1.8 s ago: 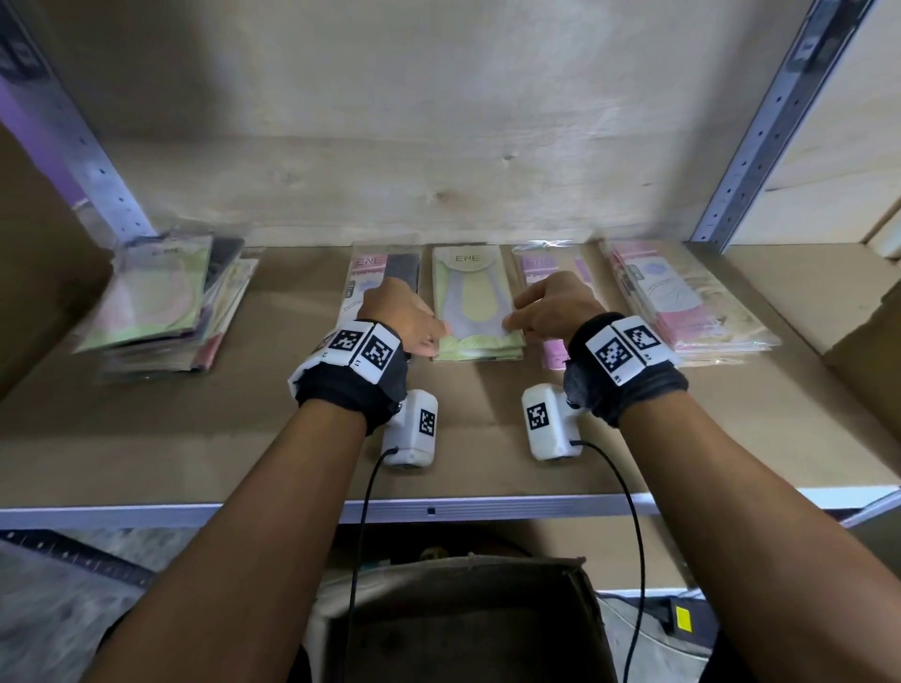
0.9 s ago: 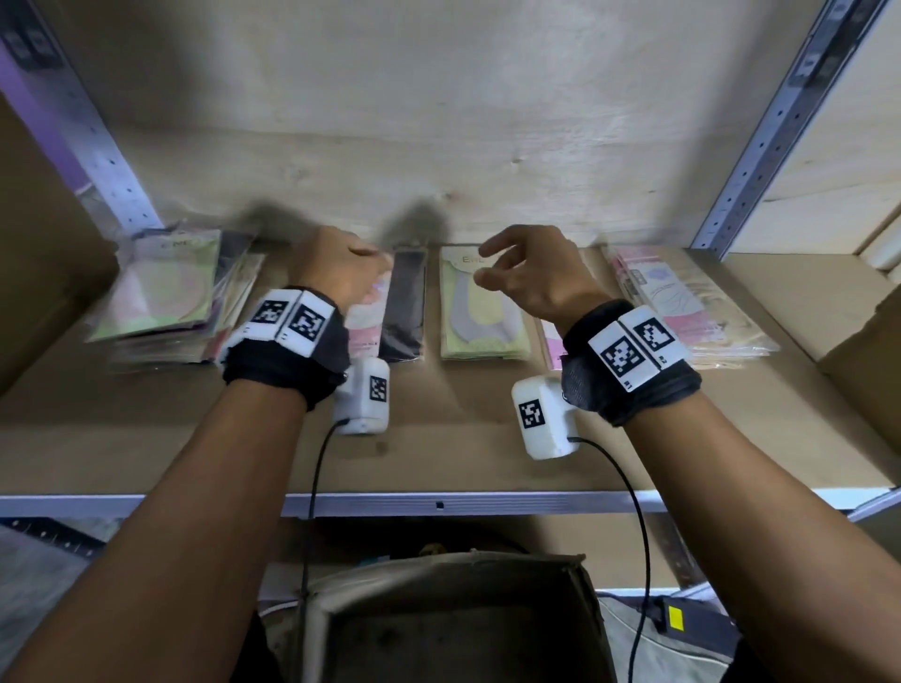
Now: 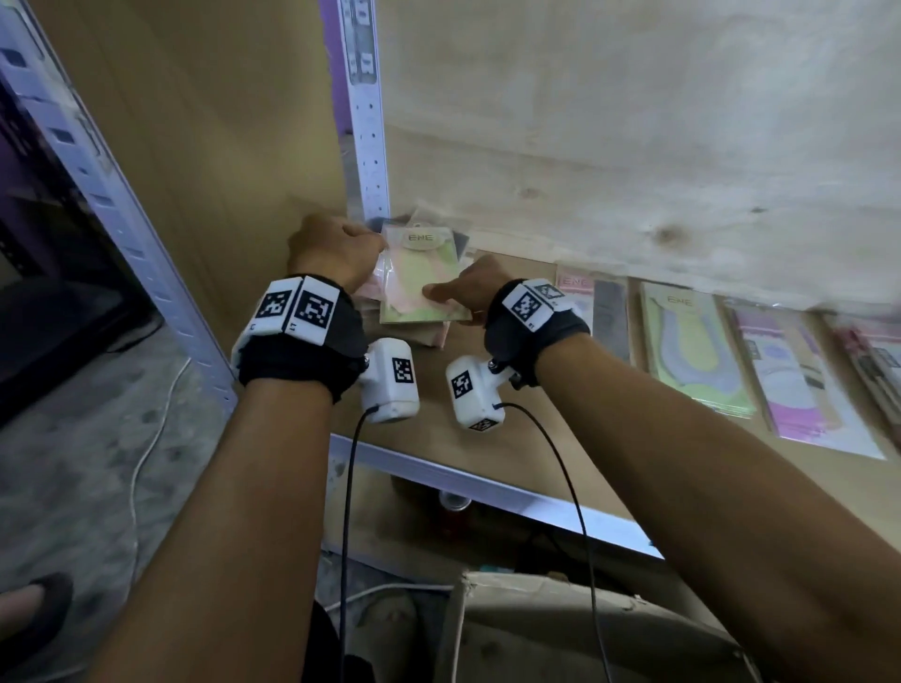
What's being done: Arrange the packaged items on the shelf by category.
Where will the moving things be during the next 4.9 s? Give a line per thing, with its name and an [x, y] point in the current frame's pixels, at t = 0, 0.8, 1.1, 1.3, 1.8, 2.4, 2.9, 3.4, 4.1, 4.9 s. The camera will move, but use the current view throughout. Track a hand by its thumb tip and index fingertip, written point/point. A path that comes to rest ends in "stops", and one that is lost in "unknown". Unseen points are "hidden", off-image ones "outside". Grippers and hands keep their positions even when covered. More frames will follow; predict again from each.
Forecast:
green packet with pink sock: [420, 273] [662, 355] [733, 367] [762, 348] [773, 330] [759, 320] [738, 331] [711, 339] [698, 342] [706, 323]
left hand: [370, 237]/[377, 240] [589, 235]/[560, 284] [650, 254]/[641, 291] [667, 237]/[680, 288] [736, 293]/[708, 329] [720, 283]/[698, 333] [720, 306]/[687, 343] [690, 373]/[656, 348] [686, 372]/[646, 349] [466, 266]/[465, 264]
right hand: [422, 290]/[447, 288] [727, 360]/[708, 357] [794, 376]/[797, 380] [825, 368]/[808, 363] [847, 330]/[798, 363] [825, 324]/[805, 366] [771, 361]/[770, 360] [730, 381]/[742, 372] [720, 384]/[740, 367] [589, 315]/[582, 317]

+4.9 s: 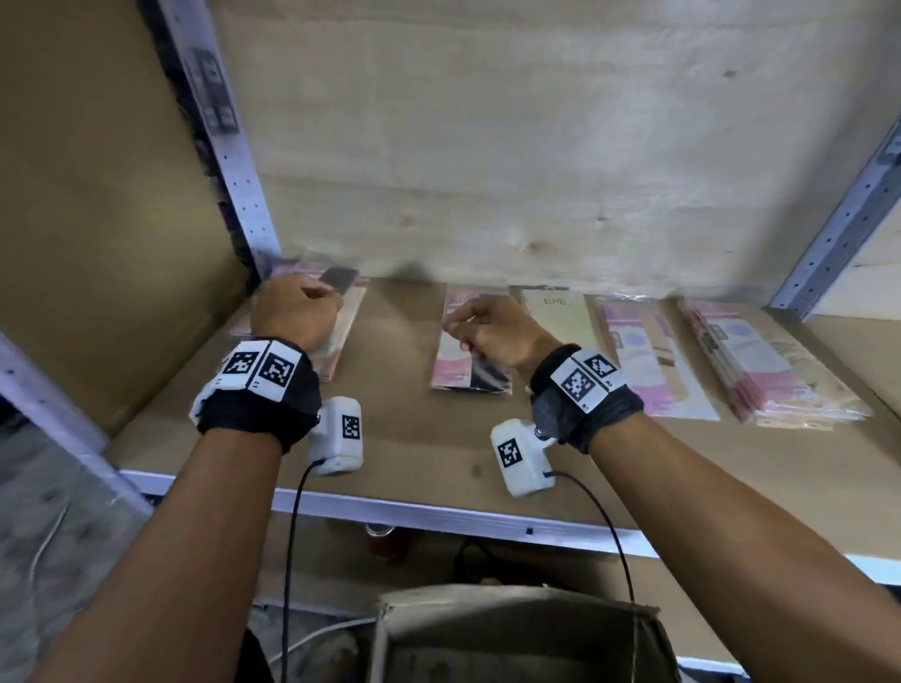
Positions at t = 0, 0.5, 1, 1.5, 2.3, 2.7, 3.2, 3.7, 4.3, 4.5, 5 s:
pink packet of black stockings: [324, 277] [287, 298] [314, 326] [462, 380] [581, 396] [613, 393] [580, 350] [487, 317] [473, 334] [462, 319] [462, 319]
left hand: [337, 298]/[339, 296] [268, 319]/[255, 338] [294, 330]/[293, 343] [373, 286]/[370, 313] [481, 287]/[473, 333] [480, 272]/[496, 330] [561, 387]/[552, 381] [448, 342]/[444, 332] [437, 359]/[435, 353] [433, 348]/[431, 347] [273, 310]/[270, 312]
right hand: [457, 330]/[454, 332] [303, 313]/[321, 333] [378, 346]/[376, 346] [554, 378]/[537, 367] [623, 380]/[606, 405] [650, 373]/[622, 390] [603, 347]/[596, 375] [502, 346]/[516, 340] [493, 359]/[507, 349] [497, 349]/[507, 338] [380, 319]/[383, 319]

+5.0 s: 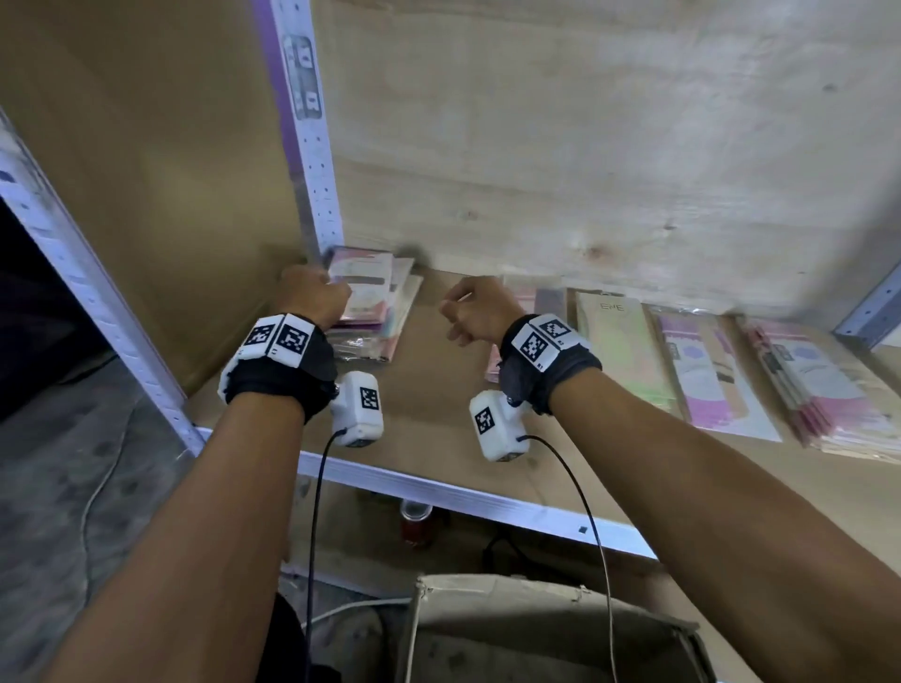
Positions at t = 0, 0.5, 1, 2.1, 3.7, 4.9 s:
pink packet of black stockings: [360, 283] [370, 292] [437, 288] [613, 390] [638, 332] [533, 323]
left hand: [345, 290]/[340, 292] [341, 309]/[345, 319] [444, 253]/[432, 287] [563, 281]/[549, 306] [638, 365]/[632, 361] [497, 342]/[499, 334]
right hand: [445, 308]/[446, 308] [401, 319]/[411, 327] [493, 335]/[486, 315] [691, 406]/[681, 400] [681, 376]/[683, 363] [549, 347]/[567, 342]

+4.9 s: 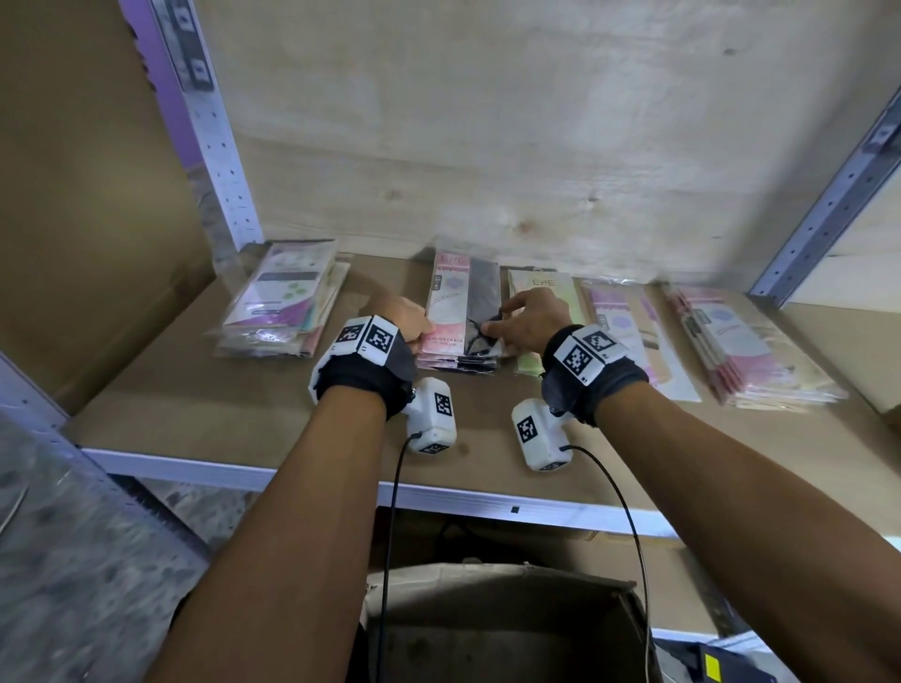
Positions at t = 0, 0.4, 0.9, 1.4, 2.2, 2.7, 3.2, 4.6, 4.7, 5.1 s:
pink packet of black stockings: [463, 304] [462, 306] [470, 325] stops
purple packet of beige stockings: [282, 286] [282, 286] [282, 286] [266, 283] [426, 247] [577, 353] [622, 382] [629, 372] [636, 348] [657, 312]
left hand: [427, 326]/[429, 318] [425, 324]/[427, 325] [304, 274]/[294, 279] [254, 300]/[241, 291] [416, 220]/[413, 219] [512, 267]/[492, 242] [544, 261]/[525, 314] [518, 249]/[534, 271] [506, 242]/[542, 278] [631, 348]/[620, 333]
right hand: [478, 327]/[497, 321] [478, 327]/[498, 321] [404, 287]/[404, 278] [300, 317]/[309, 312] [523, 228]/[490, 238] [603, 341]/[598, 356] [662, 362]/[648, 369] [663, 362]/[657, 364] [673, 346]/[672, 346] [675, 318]/[675, 319]

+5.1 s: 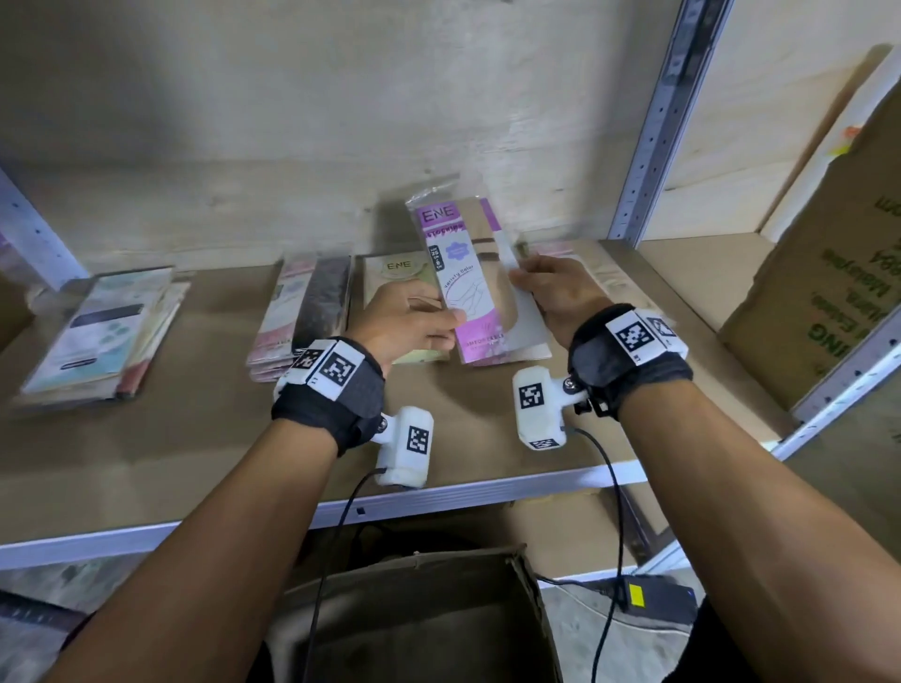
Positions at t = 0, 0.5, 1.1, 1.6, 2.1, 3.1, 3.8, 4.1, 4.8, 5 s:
purple packet of beige stockings: [477, 277] [487, 291] [498, 301] [488, 272] stops
blue packet of fishnet stockings: [99, 331] [99, 331] [99, 331] [99, 331] [99, 331] [142, 237] [425, 326] [450, 329] [459, 343] [445, 342]
left hand: [462, 319]/[456, 305] [471, 311]/[445, 296] [485, 320]/[454, 295] [322, 256]/[323, 274] [48, 327]/[50, 341] [102, 238]/[62, 264] [324, 201]/[331, 221] [360, 221]/[364, 238] [378, 219]/[372, 264] [371, 219]/[371, 249]
right hand: [506, 279]/[505, 280] [519, 310]/[529, 288] [524, 315]/[531, 302] [453, 294]/[452, 293] [185, 326]/[181, 323] [232, 173]/[206, 211] [466, 320]/[457, 323] [504, 320]/[494, 310] [513, 335]/[500, 328] [504, 336]/[490, 328]

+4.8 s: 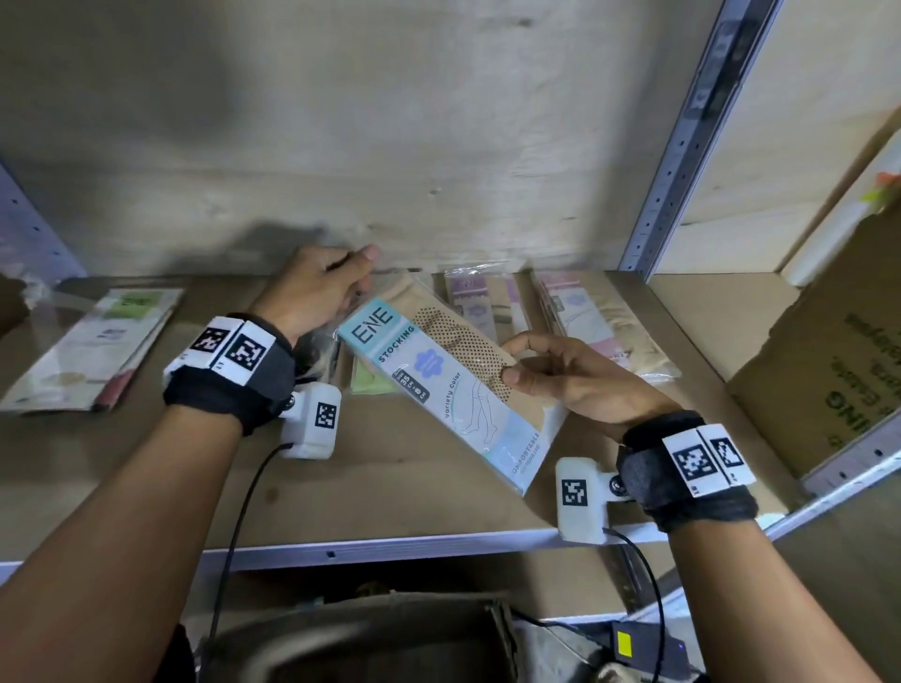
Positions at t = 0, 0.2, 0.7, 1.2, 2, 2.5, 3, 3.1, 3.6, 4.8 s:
blue packet of fishnet stockings: [452, 377] [436, 376] [452, 322] [462, 314] [491, 319] [491, 331] [477, 329] stops
white and pale green packet: [93, 348] [93, 348] [93, 348] [93, 348] [93, 348] [93, 348] [93, 348] [93, 348] [93, 348] [207, 272]
left hand: [374, 246]/[366, 291] [367, 246]/[364, 277] [362, 247]/[402, 300] [437, 358]/[432, 345] [475, 341]/[456, 328] [479, 357]/[460, 338] [436, 316]/[428, 316] [380, 301]/[380, 304] [22, 320]/[27, 334] [195, 262]/[206, 264]
right hand: [508, 377]/[495, 367] [498, 378]/[484, 367] [494, 340]/[489, 331] [494, 346]/[493, 330] [514, 351]/[526, 333] [516, 356]/[524, 350] [490, 326]/[490, 312] [470, 326]/[466, 320] [179, 327]/[170, 320] [256, 365]/[249, 326]

